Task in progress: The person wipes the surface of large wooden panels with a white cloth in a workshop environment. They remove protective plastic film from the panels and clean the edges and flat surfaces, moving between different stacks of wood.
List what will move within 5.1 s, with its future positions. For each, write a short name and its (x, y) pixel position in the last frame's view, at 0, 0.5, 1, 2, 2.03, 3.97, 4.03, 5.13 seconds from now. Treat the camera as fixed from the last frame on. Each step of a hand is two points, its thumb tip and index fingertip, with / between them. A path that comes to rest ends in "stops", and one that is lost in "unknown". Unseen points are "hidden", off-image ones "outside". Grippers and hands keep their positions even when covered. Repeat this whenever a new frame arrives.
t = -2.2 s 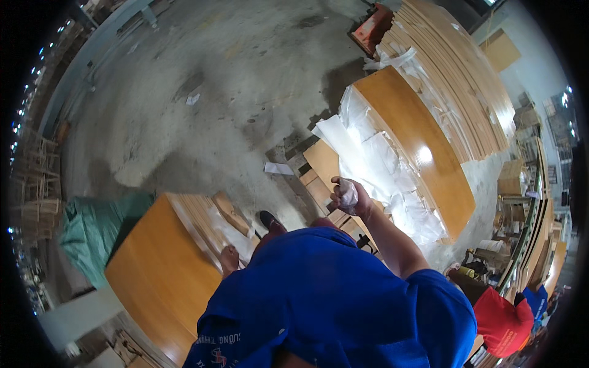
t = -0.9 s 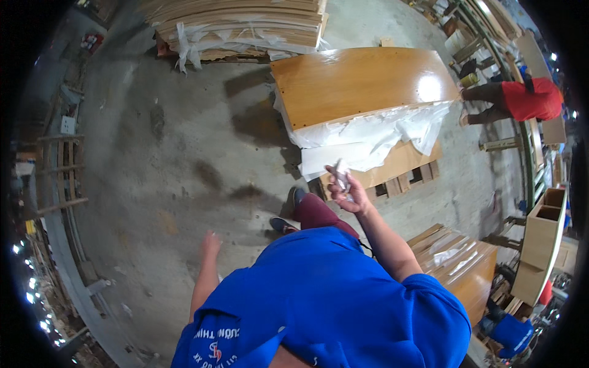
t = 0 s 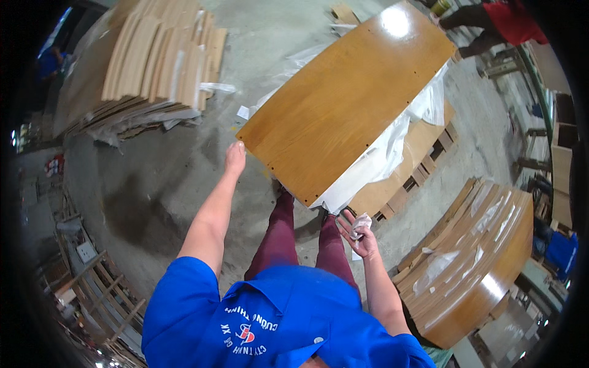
small white glue bag: (361, 225) (329, 207) (345, 213) (365, 220) (364, 220) (347, 192) (344, 185) (336, 167)
varnished wooden panel: (345, 99) (338, 108) (360, 120) (372, 137) (371, 137) (346, 125) stops
white plastic film strips: hidden hidden (273, 132) (273, 132) (273, 132) (273, 132) (273, 132) (244, 169)
left hand: (243, 142)/(243, 142) (250, 120)/(245, 123) (255, 146)/(257, 150) (330, 204)/(324, 192) (332, 203)/(328, 192) (252, 209)/(251, 210) (255, 209)/(252, 210) (266, 178)/(270, 176)
right hand: (357, 230)/(353, 213) (325, 210)/(327, 195) (342, 216)/(345, 208) (365, 222)/(368, 215) (364, 222)/(367, 215) (350, 187)/(341, 184) (353, 174)/(340, 174) (344, 154)/(331, 153)

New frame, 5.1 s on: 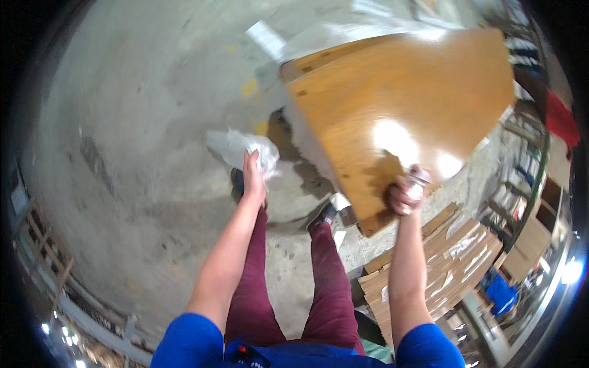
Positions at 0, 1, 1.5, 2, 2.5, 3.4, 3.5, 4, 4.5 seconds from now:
small white glue bag: (413, 189) (434, 250) (484, 218) (420, 110) (307, 50) (310, 70) (317, 84) (348, 154) (350, 160)
white plastic film strips: (247, 152) (342, 128) (340, 123) (257, 198) (316, 225) (320, 233) (319, 230) (321, 217) (322, 214)
left hand: (254, 152)/(259, 148) (372, 158)/(371, 153) (371, 160)/(370, 154) (278, 215)/(278, 215) (316, 249)/(313, 242) (317, 250)/(310, 247) (316, 247)/(310, 244) (316, 231)/(309, 226) (317, 226)/(310, 222)
right hand: (428, 172)/(417, 164) (442, 245)/(434, 237) (493, 212)/(486, 202) (423, 112)/(409, 97) (299, 67)/(289, 40) (306, 82)/(298, 53) (314, 95)/(306, 68) (346, 167)/(337, 145) (349, 172)/(340, 150)

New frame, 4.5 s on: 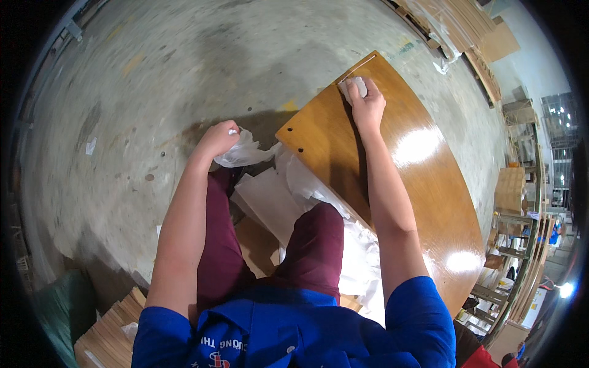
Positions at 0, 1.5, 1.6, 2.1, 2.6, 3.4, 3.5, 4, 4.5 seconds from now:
small white glue bag: (353, 88) (320, 148) (321, 147) (348, 178) (381, 218) (394, 240) (394, 239) (403, 255) (421, 289)
white plastic film strips: (243, 152) (241, 155) (245, 152) (245, 156) (252, 149) (272, 185) (284, 195) (334, 245) (329, 233)
left hand: (236, 136)/(237, 132) (237, 140)/(238, 132) (238, 139)/(242, 130) (255, 140)/(248, 130) (251, 138)/(255, 127) (277, 193)/(285, 191) (290, 204)/(297, 204) (356, 263)/(355, 259) (335, 258)/(340, 249)
right hand: (350, 81)/(357, 80) (312, 146)/(317, 139) (313, 146)/(318, 139) (342, 175)/(346, 168) (378, 215)/(380, 208) (393, 236)/(395, 230) (393, 236)/(394, 230) (404, 251)/(405, 245) (425, 285)/(426, 282)

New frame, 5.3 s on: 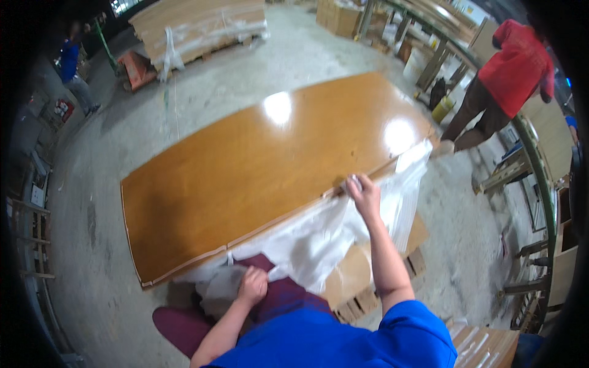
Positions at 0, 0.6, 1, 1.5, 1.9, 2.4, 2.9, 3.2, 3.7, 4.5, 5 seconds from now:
small white glue bag: (352, 184) (368, 142) (369, 143) (384, 139) (385, 138) (395, 148) (464, 103) (410, 116) (427, 57) (339, 99) (310, 90)
white plastic film strips: (235, 281) (221, 272) (215, 282) (216, 285) (215, 281) (224, 274) (219, 280) (224, 282) (281, 267) (292, 269) (292, 266)
left hand: (266, 279)/(265, 280) (241, 258)/(236, 262) (240, 255)/(237, 250) (238, 258)/(235, 247) (239, 254)/(235, 245) (240, 253)/(236, 249) (236, 251)/(233, 246) (237, 250)/(233, 243) (298, 261)/(290, 257) (293, 236)/(293, 236) (283, 234)/(286, 234)
right hand: (348, 180)/(352, 175) (382, 136)/(367, 145) (379, 132)/(369, 140) (395, 131)/(384, 138) (396, 130)/(382, 135) (417, 149)/(391, 144) (485, 120)/(459, 97) (430, 111)/(407, 99) (428, 51)/(417, 51) (337, 93)/(333, 93) (306, 83)/(309, 80)

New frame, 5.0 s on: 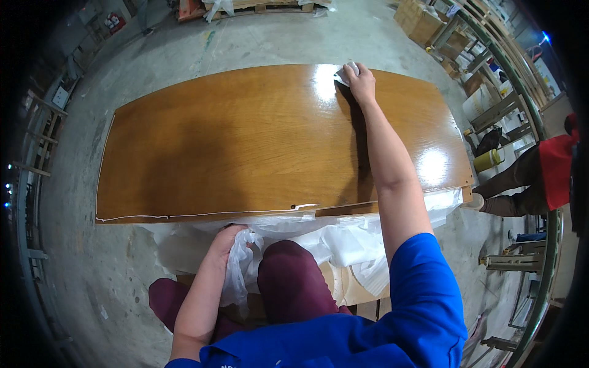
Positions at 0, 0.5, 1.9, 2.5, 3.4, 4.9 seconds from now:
small white glue bag: (347, 74) (350, 75) (382, 171) (349, 203) (422, 197) (474, 190)
white plastic film strips: (241, 262) (243, 262) (254, 262) (258, 255) (257, 254) (403, 220)
left hand: (247, 224)/(251, 225) (251, 225)/(255, 225) (267, 214)/(274, 228) (277, 215)/(281, 224) (269, 217)/(276, 225) (399, 232)/(395, 230)
right hand: (344, 64)/(351, 62) (346, 67)/(354, 67) (382, 165)/(385, 161) (346, 199)/(350, 189) (422, 192)/(424, 188) (477, 184)/(478, 185)

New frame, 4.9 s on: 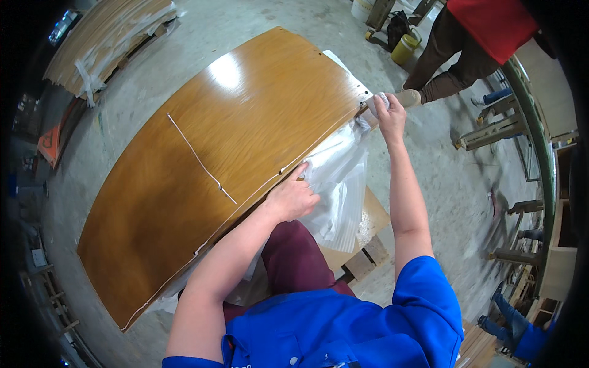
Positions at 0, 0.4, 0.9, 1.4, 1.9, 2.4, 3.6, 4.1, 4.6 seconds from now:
small white glue bag: (376, 104) (376, 101) (329, 38) (296, 24) (292, 27) (317, 40) (368, 79) (383, 91) (304, 152)
white plastic film strips: (308, 189) (308, 183) (312, 183) (320, 181) (320, 178) (318, 175) (315, 178) (316, 181) (277, 246)
left hand: (311, 201)/(304, 204) (310, 203)/(305, 204) (309, 206)/(305, 207) (316, 205)/(314, 208) (315, 205)/(313, 208) (313, 202)/(309, 204) (312, 198)/(304, 201) (313, 200)/(306, 202) (273, 254)/(267, 252)
right hand: (376, 95)/(379, 95) (374, 94)/(378, 92) (328, 30)/(327, 31) (289, 19)/(296, 18) (287, 20)/(295, 18) (311, 33)/(318, 30) (363, 71)/(368, 71) (376, 81)/(385, 77) (320, 132)/(284, 135)

